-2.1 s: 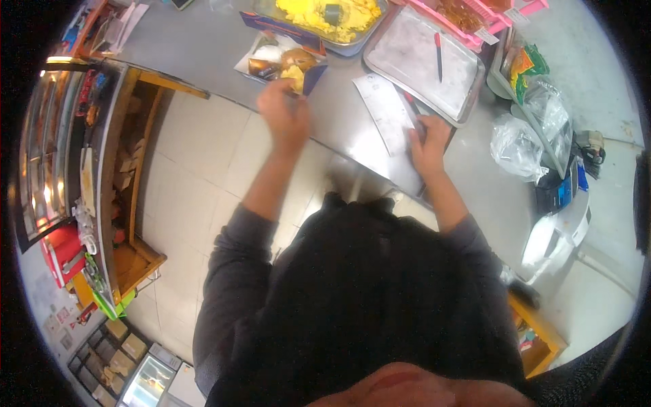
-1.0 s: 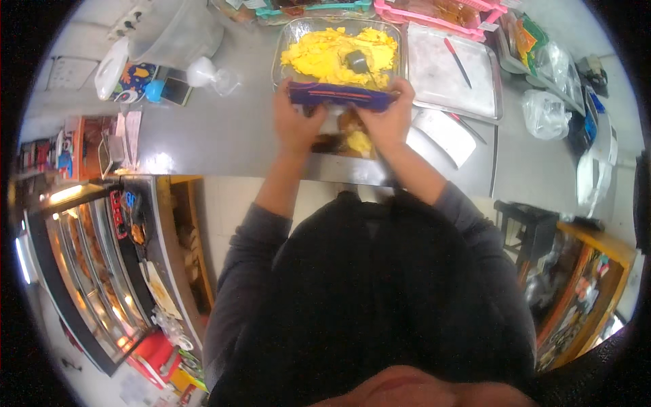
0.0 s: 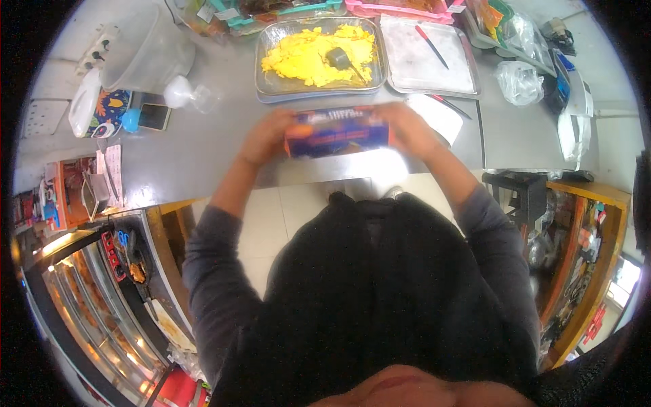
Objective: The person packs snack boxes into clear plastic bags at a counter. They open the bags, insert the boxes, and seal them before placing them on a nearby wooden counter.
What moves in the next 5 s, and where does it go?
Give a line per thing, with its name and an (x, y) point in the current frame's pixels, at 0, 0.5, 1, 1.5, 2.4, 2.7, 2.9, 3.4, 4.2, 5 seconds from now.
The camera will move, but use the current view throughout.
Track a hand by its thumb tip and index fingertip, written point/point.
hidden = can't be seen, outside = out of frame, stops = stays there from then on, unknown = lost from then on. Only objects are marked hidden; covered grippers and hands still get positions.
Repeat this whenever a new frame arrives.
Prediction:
blue and orange snack box: (337, 132) (344, 129) (359, 137) (363, 138) (363, 135) (341, 138) (346, 139) (373, 137) (460, 150) (497, 136)
white paper order label: (437, 116) (437, 116) (437, 116) (437, 116) (412, 130) (367, 124) (356, 129) (364, 141) (452, 153) (493, 138)
left hand: (291, 137)/(296, 121) (328, 155)/(341, 114) (343, 155)/(350, 115) (351, 165)/(361, 117) (345, 162)/(339, 122) (340, 159)/(330, 112) (350, 159)/(336, 108) (371, 165)/(366, 111) (443, 174)/(448, 122) (490, 153)/(484, 113)
right hand: (387, 132)/(376, 114) (370, 166)/(364, 156) (370, 157)/(369, 152) (374, 163)/(368, 161) (416, 125)/(415, 109) (377, 127)/(368, 104) (366, 134)/(357, 114) (407, 185)/(419, 160) (495, 195)/(502, 180) (527, 109)/(527, 100)

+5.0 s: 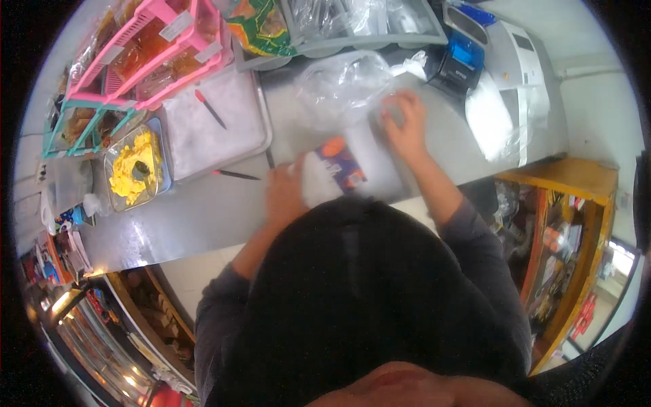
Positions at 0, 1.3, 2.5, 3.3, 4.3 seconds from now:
blue and orange snack box: (329, 173) (384, 133) (365, 124) (353, 124) (353, 127)
white paper order label: (318, 180) (368, 138) (357, 128) hidden (364, 123)
clear plastic bag: (346, 86) (418, 137) (398, 128) (374, 128) (360, 123)
left hand: (319, 198)/(298, 152) (365, 164)/(370, 108) (355, 154)/(351, 101) (381, 141)/(389, 109) (304, 142)/(280, 120)
right hand: (384, 115)/(382, 103) (409, 117)/(401, 110) (412, 131)/(405, 131) (397, 129)/(393, 124) (418, 106)/(414, 79)

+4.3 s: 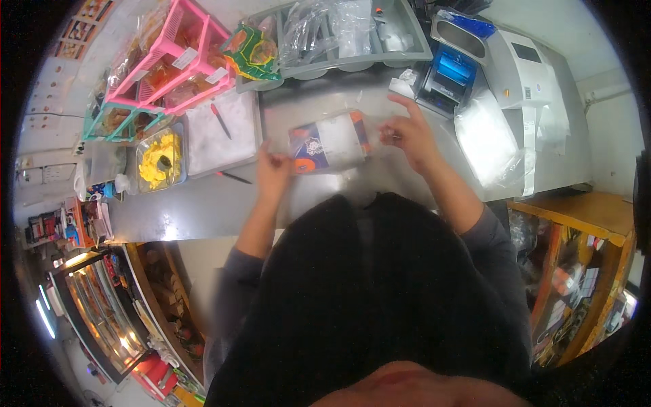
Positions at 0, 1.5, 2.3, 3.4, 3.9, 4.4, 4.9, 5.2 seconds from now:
blue and orange snack box: (329, 143) (268, 178) (295, 168) (304, 168) (304, 160) (300, 154) stops
white paper order label: (339, 140) (280, 181) (308, 166) hidden hidden hidden hidden hidden
clear plastic bag: (332, 140) (286, 163) (302, 165) (322, 158) (320, 154) (318, 151) stops
left hand: (290, 154)/(270, 134) (209, 167)/(191, 152) (281, 161)/(277, 146) (333, 179)/(346, 165) (333, 170)/(344, 156) (332, 162)/(345, 152) (332, 164)/(341, 145) (330, 170)/(341, 150)
right hand: (389, 124)/(391, 98) (374, 122)/(370, 105) (316, 205)/(320, 176) (350, 174)/(353, 169) (342, 173)/(350, 170) (347, 169)/(349, 169) (343, 166)/(346, 163) (321, 156)/(338, 140)

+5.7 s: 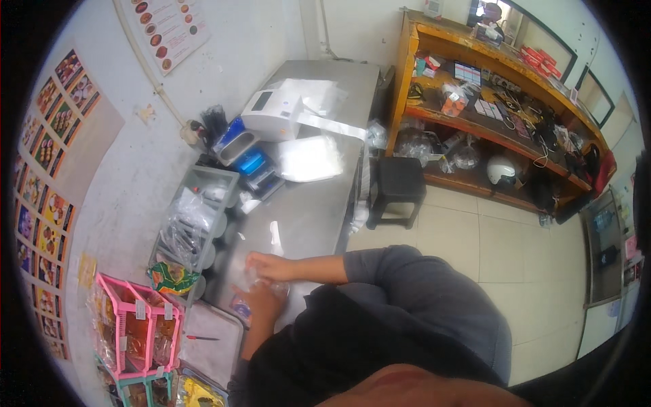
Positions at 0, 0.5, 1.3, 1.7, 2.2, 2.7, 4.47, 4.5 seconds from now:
blue and orange snack box: (255, 298) (246, 305) (245, 303) (244, 307) (269, 295) hidden (282, 292) (283, 292)
white paper order label: hidden (250, 295) (246, 296) (250, 301) hidden hidden (281, 283) (281, 283)
clear plastic bag: (254, 287) (247, 305) (243, 300) (235, 306) (261, 306) (244, 260) (281, 286) (282, 286)
left hand: (283, 290)/(266, 277) (237, 332)/(221, 322) (229, 309)/(220, 300) (242, 315)/(225, 312) (263, 293)/(253, 290) (241, 285)/(237, 290) (279, 296)/(270, 297) (277, 294)/(270, 296)
right hand: (257, 274)/(246, 269) (253, 264)/(239, 258) (257, 298)/(239, 276) (217, 289)/(206, 268) (261, 333)/(252, 331) (317, 276)/(289, 274) (276, 248)/(276, 246) (276, 247)/(277, 245)

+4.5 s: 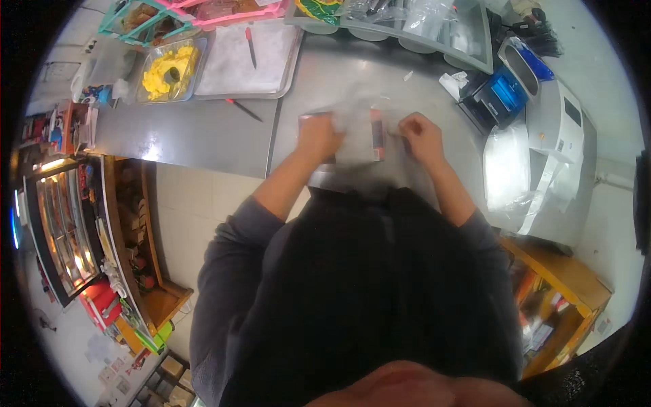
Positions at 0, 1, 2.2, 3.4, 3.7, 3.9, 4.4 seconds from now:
clear plastic bag: (352, 136) (348, 141) (343, 126) (350, 135) (348, 132) (349, 133) (352, 137)
left hand: (340, 132)/(336, 122) (339, 143)/(338, 134) (336, 131)/(341, 101) (352, 135)/(354, 130) (354, 134)/(356, 129) (358, 134)/(357, 129) (335, 134)/(330, 118)
right hand: (403, 126)/(405, 126) (411, 129)/(410, 123) (348, 148)/(339, 139) (364, 131)/(364, 129) (365, 131)/(367, 132) (369, 128)/(368, 128) (371, 128)/(382, 119)

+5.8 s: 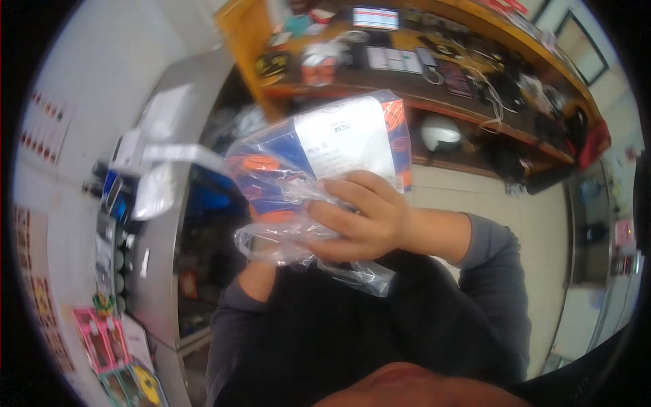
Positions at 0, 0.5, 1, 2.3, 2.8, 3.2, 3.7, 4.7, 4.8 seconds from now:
blue and orange snack box: (320, 163) (421, 84) (440, 0) outside stops
white paper order label: (346, 142) (439, 83) (452, 1) outside stops
clear plastic bag: (315, 188) (416, 95) (441, 6) outside stops
left hand: (247, 203)/(293, 179) (382, 88)/(411, 99) outside outside (514, 64)/(521, 72) (494, 59)/(505, 69) (456, 56)/(472, 65) (435, 50)/(455, 54) (434, 50)/(455, 54)
right hand: (318, 239)/(308, 238) (428, 106)/(423, 95) (490, 102)/(492, 94) (473, 78)/(473, 75) (487, 36)/(478, 36) (467, 40)/(470, 43) (434, 31)/(432, 33) (412, 34)/(405, 32) (413, 35)/(406, 32)

